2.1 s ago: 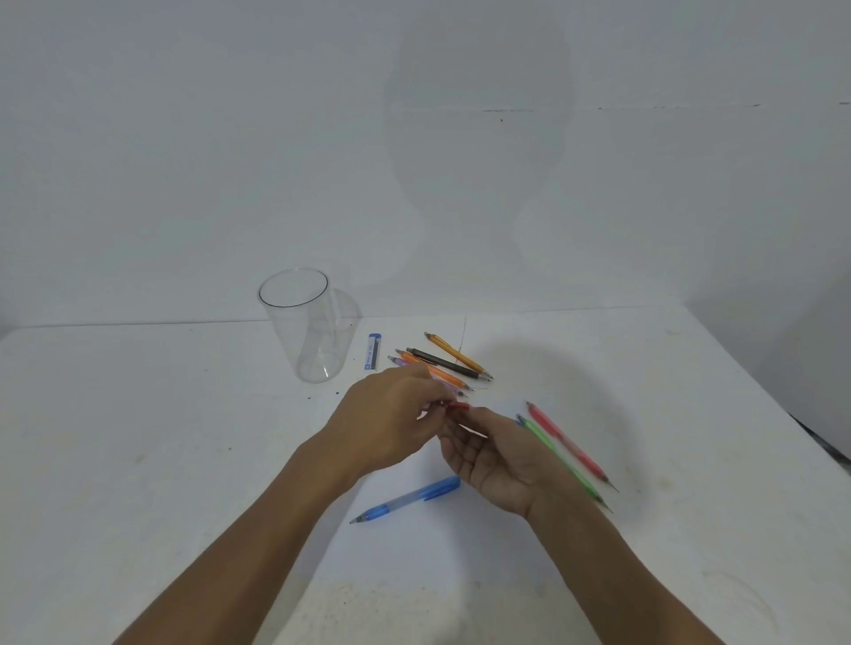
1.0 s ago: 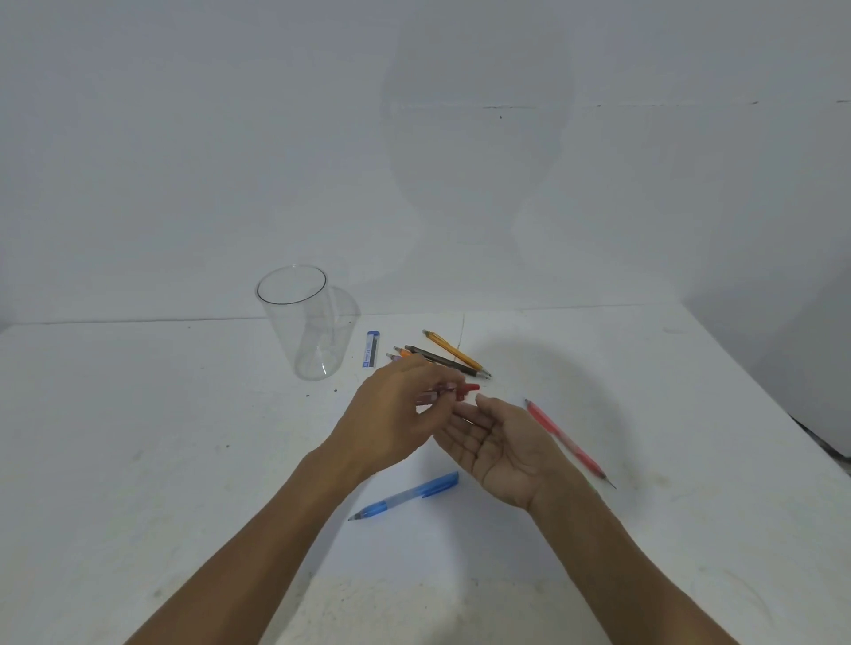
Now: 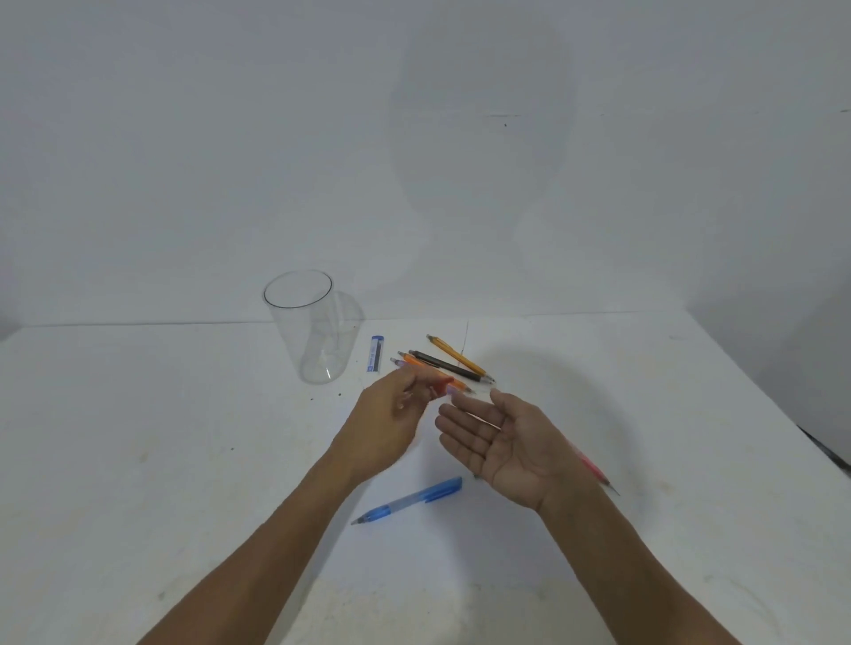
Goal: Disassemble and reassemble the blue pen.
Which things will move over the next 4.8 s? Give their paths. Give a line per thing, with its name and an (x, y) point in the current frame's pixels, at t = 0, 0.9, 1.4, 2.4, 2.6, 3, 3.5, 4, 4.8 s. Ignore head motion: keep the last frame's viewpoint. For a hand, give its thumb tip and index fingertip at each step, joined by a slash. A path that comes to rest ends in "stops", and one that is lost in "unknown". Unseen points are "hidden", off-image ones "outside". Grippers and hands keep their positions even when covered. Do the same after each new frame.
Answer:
red lead refill case: (440, 387) (467, 395) (458, 395) (451, 396) (449, 400) (438, 399) (434, 399) (437, 416) hidden
thin pencil lead: hidden hidden hidden hidden (481, 385) (484, 389) (481, 394) (477, 399) (472, 404)
left hand: (430, 386)/(451, 380) (449, 406)/(463, 392) (453, 394)/(466, 386) (444, 392)/(455, 381) (445, 393)/(457, 380) (457, 400)/(451, 364) (442, 403)/(448, 370) (446, 417)/(442, 392) (469, 412)/(466, 409)
right hand: (486, 397)/(450, 407) (476, 402)/(449, 398) (470, 392)/(466, 391) (499, 355)/(493, 354) (510, 355)/(501, 355) (515, 366)/(507, 366) (513, 370)/(504, 370) (508, 375)/(499, 375) (492, 380)/(485, 380)

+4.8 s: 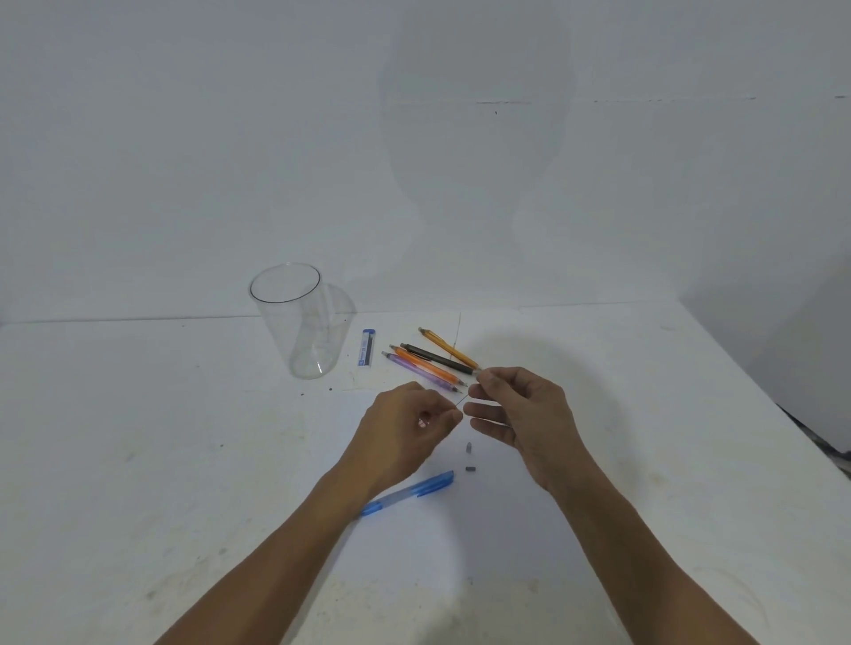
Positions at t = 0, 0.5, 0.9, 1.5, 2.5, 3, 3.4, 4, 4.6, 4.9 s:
blue mechanical pen: (403, 493) (403, 493) (439, 492) (437, 417) (438, 414) (443, 401) (446, 400) (450, 396) (449, 410) (449, 417)
thin pencil lead: (463, 399) (481, 398) (491, 411) hidden hidden hidden hidden (487, 366) hidden hidden
left hand: (460, 406)/(458, 403) (457, 416)/(457, 408) (459, 471)/(449, 440) (452, 403)/(451, 389) (460, 403)/(460, 385) (459, 398)/(457, 381) (459, 399)/(457, 383) (463, 396)/(460, 375) (460, 394)/(460, 376) (458, 409)/(458, 393)
right hand: (483, 374)/(476, 374) (460, 414)/(454, 408) (473, 418)/(474, 413) (493, 387)/(485, 381) (469, 390)/(472, 377) (470, 389)/(467, 379) (470, 388)/(467, 379) (468, 387)/(461, 373) (465, 384)/(457, 368) (467, 419)/(464, 408)

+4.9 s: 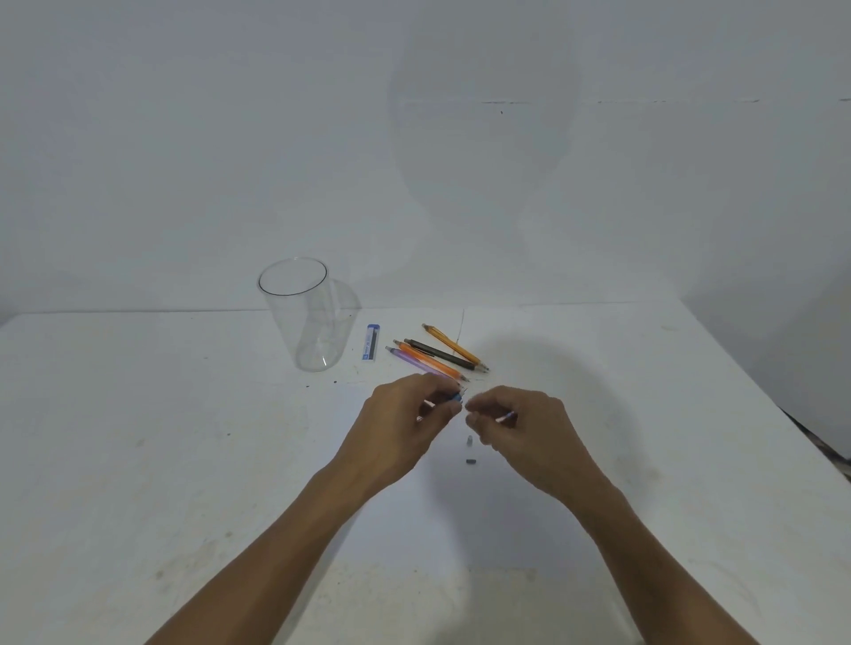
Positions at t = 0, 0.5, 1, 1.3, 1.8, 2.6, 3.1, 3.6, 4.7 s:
blue mechanical pen: (449, 400) (445, 427) (452, 391) (435, 431) (456, 390) (457, 389) (459, 389) (459, 393) (448, 404)
small dark pen eraser plug: (471, 461) hidden hidden hidden hidden hidden (477, 371) (468, 378) hidden
left hand: (459, 402)/(459, 386) (452, 426)/(452, 413) (454, 394)/(455, 380) (454, 381)/(460, 361) (459, 392)/(461, 376) (457, 389)/(463, 376) (455, 385)/(468, 374) (455, 386)/(468, 377) (442, 400)/(452, 390)
right hand: (468, 411)/(465, 401) (465, 452)/(458, 443) (470, 430)/(462, 424) (477, 405)/(463, 400) (471, 441)/(466, 443) (475, 451)/(467, 449) (486, 369)/(479, 364) (478, 373)/(470, 367) (466, 427)/(467, 410)

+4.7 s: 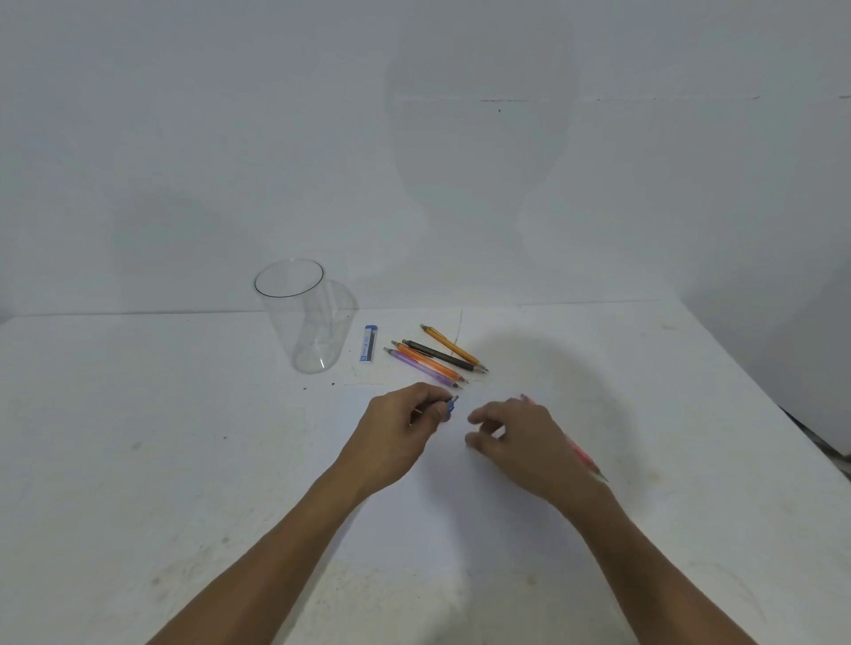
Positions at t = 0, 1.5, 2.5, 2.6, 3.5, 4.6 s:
blue mechanical pen: (447, 406) (448, 391) (525, 383) stops
left hand: (441, 402)/(451, 392) (458, 396)/(453, 380) (442, 394)/(473, 424) stops
right hand: (465, 428)/(466, 412) (464, 399)/(455, 392) (568, 341)/(553, 355) (570, 341)/(553, 355) (572, 338)/(558, 353) (572, 343)/(561, 356)

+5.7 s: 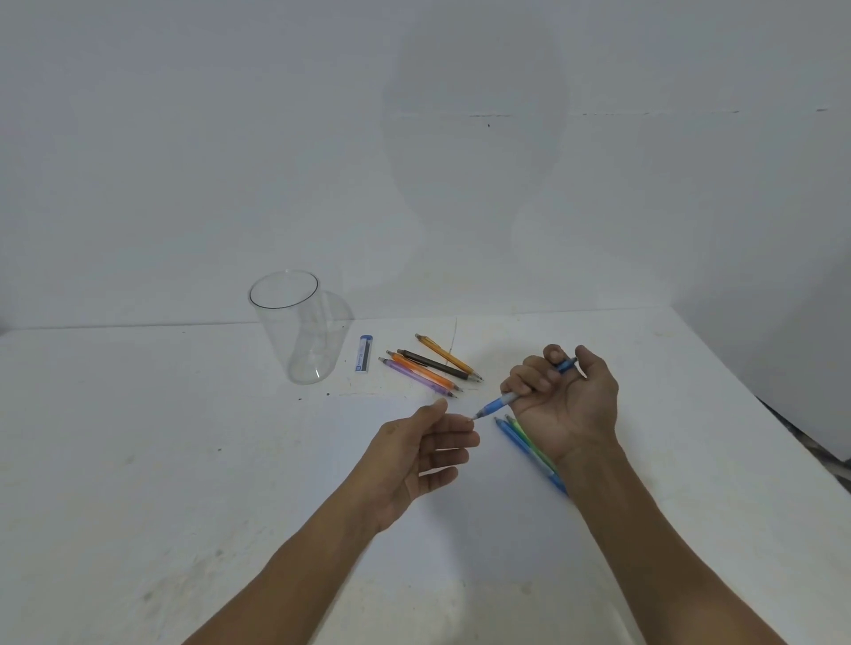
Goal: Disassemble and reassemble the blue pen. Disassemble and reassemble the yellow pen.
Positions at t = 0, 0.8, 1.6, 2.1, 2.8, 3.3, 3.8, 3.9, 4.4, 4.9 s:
red lead refill case: hidden hidden (414, 434) (414, 434) (414, 434) (430, 421) (404, 427) (404, 426) (363, 378) (370, 376)
blue mechanical pen: (525, 388) (527, 387) (504, 416) (512, 438) (524, 396) (545, 418) stops
yellow mechanical pen: (447, 356) (447, 356) (447, 356) (447, 356) (447, 356) (447, 356) (447, 356) (447, 356) (447, 356) (429, 340)
bunch of red, green and blue pens: (533, 452) (533, 452) (524, 433) (521, 425) (531, 388) (561, 412) stops
left hand: (443, 404)/(473, 429) (459, 407)/(476, 426) (510, 463)/(506, 440) (512, 460)/(504, 436) (527, 429)/(514, 406) (419, 407)/(423, 398) (393, 413)/(391, 404) (391, 410)/(392, 403) (363, 399)/(356, 385) (392, 384)/(391, 374)
right hand: (570, 348)/(556, 362) (579, 345)/(550, 354) (493, 422)/(509, 408) (497, 436)/(510, 408) (531, 403)/(530, 380) (450, 409)/(442, 393) (412, 427)/(406, 413) (412, 427)/(409, 412) (379, 382)/(376, 373) (437, 336)/(432, 335)

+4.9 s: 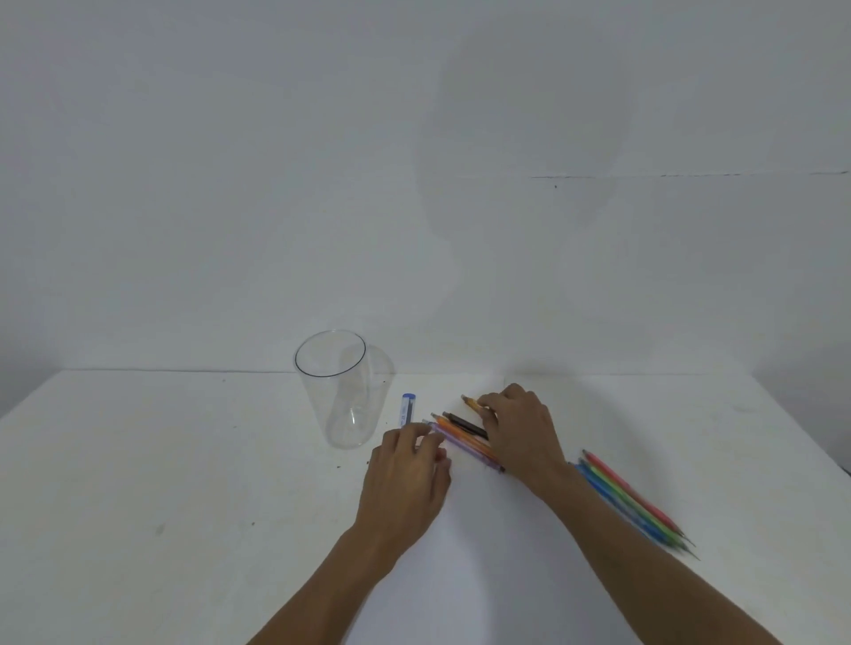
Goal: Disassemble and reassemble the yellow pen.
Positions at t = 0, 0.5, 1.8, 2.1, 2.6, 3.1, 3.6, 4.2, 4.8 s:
yellow mechanical pen: (479, 407) (480, 405) (483, 537) (469, 543) (470, 542) (470, 553) (482, 595) (505, 580) (504, 554)
clear and blue lead refill case: (406, 411) (406, 411) (406, 411) (406, 411) (423, 421) (444, 433) (469, 507) (454, 527) (454, 527)
left hand: (440, 461)/(438, 447) (459, 445)/(455, 436) (479, 538)/(479, 510) (427, 429)/(433, 423) (403, 416)/(410, 403) (433, 437)/(445, 418) (456, 521)/(467, 504) (544, 583)/(531, 537) (523, 554)/(527, 545)
right hand: (488, 405)/(482, 400) (486, 401)/(489, 407) (509, 515)/(513, 512) (509, 515)/(512, 513) (511, 517)/(504, 512) (503, 534)/(497, 526) (518, 564)/(505, 551) (527, 554)/(516, 545) (529, 536)/(518, 522)

